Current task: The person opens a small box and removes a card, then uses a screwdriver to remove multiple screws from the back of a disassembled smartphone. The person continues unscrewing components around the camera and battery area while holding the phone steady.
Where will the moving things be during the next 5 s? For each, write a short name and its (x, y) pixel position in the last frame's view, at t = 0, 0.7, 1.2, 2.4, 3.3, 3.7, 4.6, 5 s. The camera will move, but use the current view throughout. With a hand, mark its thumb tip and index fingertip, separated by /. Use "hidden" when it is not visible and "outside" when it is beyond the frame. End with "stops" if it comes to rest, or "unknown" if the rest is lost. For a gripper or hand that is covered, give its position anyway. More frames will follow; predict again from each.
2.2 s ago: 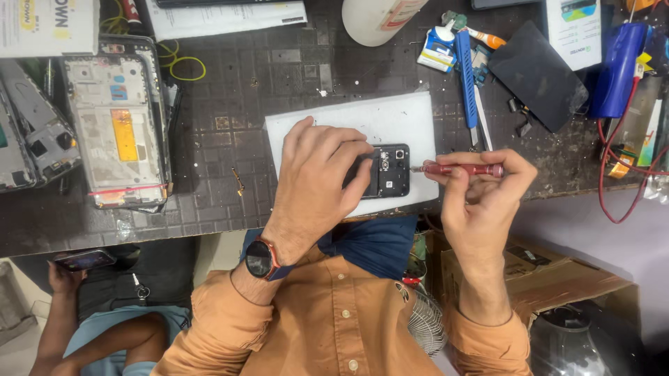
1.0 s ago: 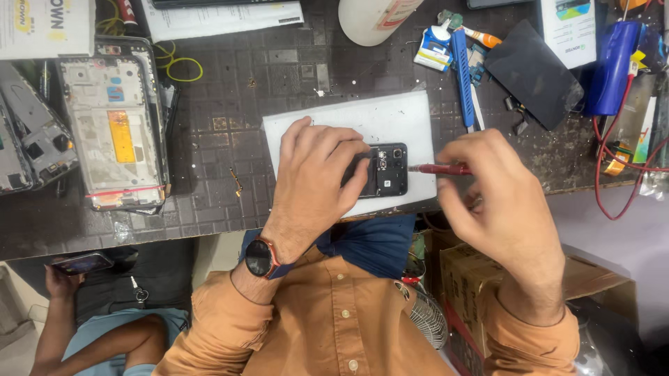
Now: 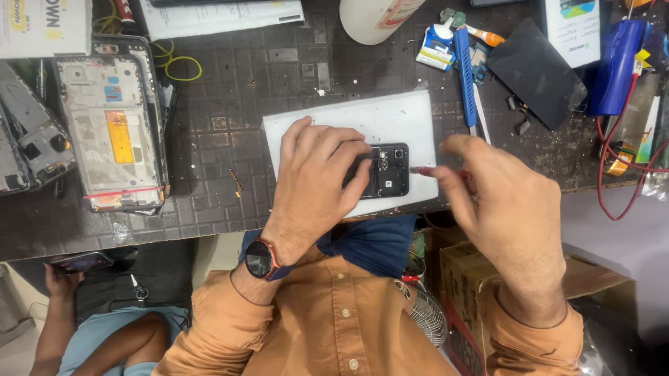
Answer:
red precision screwdriver: (443, 172) (454, 177) (457, 191) (439, 192) (434, 189) (444, 196) stops
left hand: (366, 165)/(365, 152) (392, 182)/(393, 173) (329, 96)/(330, 90) (334, 105)/(331, 91) (331, 103)/(327, 90) (331, 102)/(325, 86) (331, 103)/(327, 90) (345, 120)/(342, 105)
right hand: (437, 170)/(449, 148) (458, 180)/(470, 168) (454, 192)/(483, 176) (431, 189)/(446, 168) (430, 191)/(438, 182) (448, 203)/(447, 182) (439, 198)/(439, 178) (434, 198)/(446, 184)

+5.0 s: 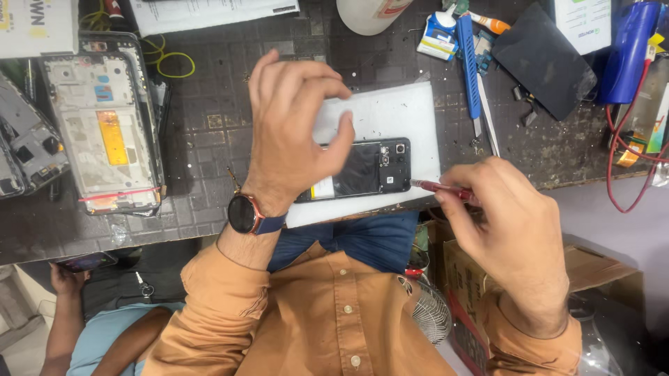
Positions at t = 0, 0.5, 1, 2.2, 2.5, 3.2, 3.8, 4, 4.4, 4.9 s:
red precision screwdriver: (447, 190) (450, 172) (471, 179) (441, 206) (437, 204) (438, 209) (440, 201) (429, 198) (429, 198) (440, 201)
left hand: (345, 113)/(342, 98) (384, 178)/(375, 156) (358, 114)/(351, 112) (319, 86)/(322, 79) (320, 84)/(324, 79) (320, 89)/(325, 82) (365, 141)/(370, 136) stops
right hand: (439, 195)/(452, 180) (452, 175)/(466, 166) (466, 175)/(495, 167) (435, 199)/(458, 185) (430, 203)/(447, 182) (440, 216)/(448, 198) (433, 215)/(440, 185) (439, 211)/(434, 192) (434, 210)/(435, 188) (444, 209)/(446, 187)

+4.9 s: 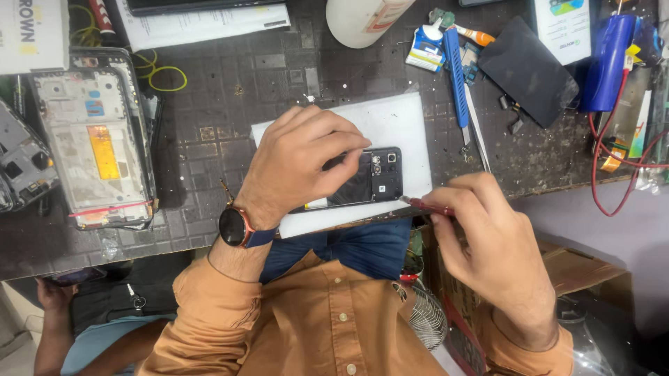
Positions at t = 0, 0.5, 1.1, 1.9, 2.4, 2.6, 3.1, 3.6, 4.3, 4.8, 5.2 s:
red precision screwdriver: (431, 207) (433, 211) (434, 209) (440, 179) (451, 197) (434, 199) (416, 206) (401, 203) (400, 200) stops
left hand: (355, 152)/(362, 147) (358, 149)/(363, 145) (356, 151)/(361, 146) (368, 173)/(362, 166) (330, 114)/(325, 112) (308, 101)/(310, 93) (311, 101)/(312, 86) (312, 102)/(310, 90) (313, 104)/(312, 99) (329, 121)/(327, 113) (348, 153)/(346, 144)
right hand: (435, 215)/(436, 193) (431, 223)/(428, 198) (429, 209)/(438, 189) (443, 183)/(465, 179) (451, 193)/(475, 192) (432, 199)/(455, 193) (416, 204)/(432, 200) (412, 216)/(406, 202) (405, 203)/(406, 182) (404, 206)/(402, 194) (401, 205)/(403, 188)

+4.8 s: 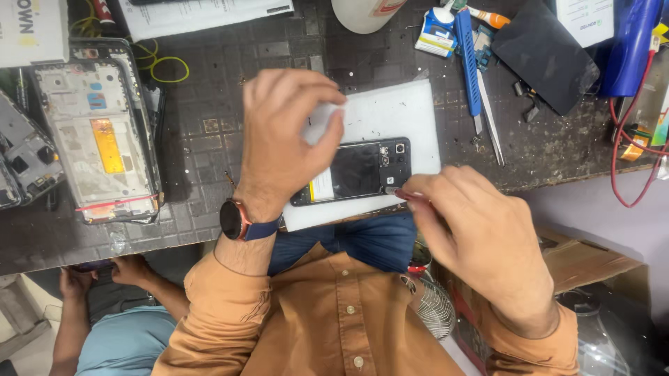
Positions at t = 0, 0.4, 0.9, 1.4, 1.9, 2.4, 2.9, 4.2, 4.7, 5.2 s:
red precision screwdriver: (408, 195) (407, 193) (406, 193) (416, 197) (420, 194) (452, 147) (442, 144) (444, 142) (418, 154) (408, 146)
left hand: (338, 113)/(335, 104) (357, 146)/(355, 136) (358, 147)/(356, 139) (356, 148)/(355, 143) (359, 159)/(355, 150) (365, 142)/(360, 139) (337, 113)/(336, 90) (365, 162)/(364, 146) stops
right hand: (414, 201)/(413, 188) (412, 200)/(414, 182) (412, 203)/(411, 191) (415, 203)/(415, 181) (419, 200)/(424, 183) (456, 149)/(475, 141) (445, 142)/(459, 139) (417, 142)/(473, 129) (393, 154)/(422, 138) (413, 158)/(406, 131)

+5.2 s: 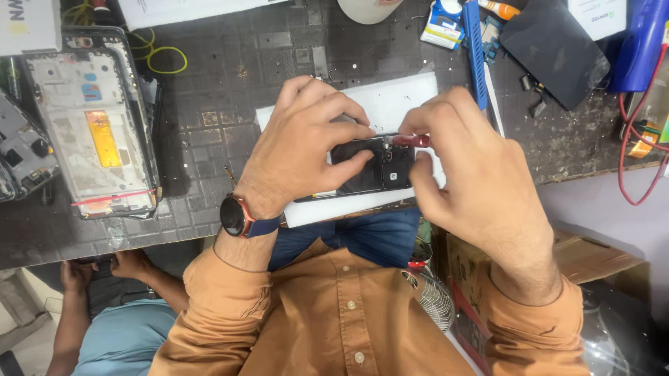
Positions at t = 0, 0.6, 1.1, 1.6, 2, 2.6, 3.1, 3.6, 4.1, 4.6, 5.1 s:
red precision screwdriver: (412, 141) (425, 145) (432, 135) (475, 149) (476, 148) (463, 150) (460, 149) (460, 145) (461, 150) (470, 142) (472, 132)
left hand: (368, 157)/(367, 139) (366, 158)/(365, 138) (368, 150)/(364, 142) (333, 109)/(346, 85) (342, 112)/(347, 85) (348, 118)/(350, 92) (348, 119)/(350, 93) (348, 121)/(353, 96) (350, 123)/(353, 105) (371, 148)/(371, 120) (370, 132)/(359, 125)
right hand: (417, 154)/(410, 126) (406, 140)/(419, 124) (430, 137)/(448, 117) (451, 144)/(514, 136) (452, 143)/(515, 138) (441, 146)/(490, 138) (447, 151)/(459, 128) (461, 154)/(471, 127) (448, 143)/(470, 130) (469, 144)/(491, 131) (479, 134)/(503, 125)

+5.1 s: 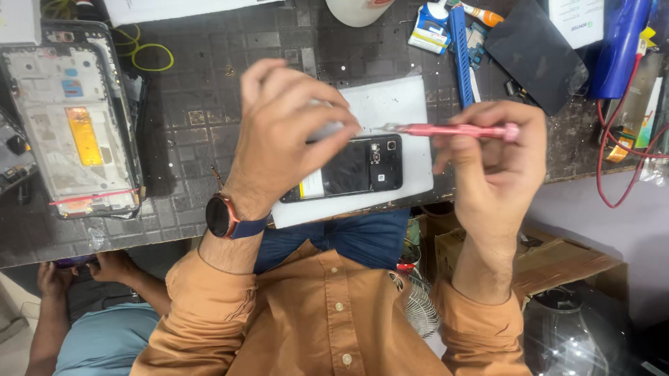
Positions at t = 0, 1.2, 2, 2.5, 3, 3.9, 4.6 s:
red precision screwdriver: (453, 131) (336, 188) (294, 197) (288, 192) (281, 191) (276, 197) hidden
left hand: (354, 130)/(343, 123) (276, 167)/(272, 142) (278, 205)/(260, 151) (213, 148)/(163, 118) (266, 217)/(247, 138) (292, 211)/(262, 147) (292, 212)/(266, 148)
right hand: (459, 132)/(482, 124) (317, 194)/(363, 160) (294, 208)/(285, 207) (301, 205)/(313, 203) (306, 204)/(301, 196) (287, 218)/(279, 199) (306, 222)/(286, 200)

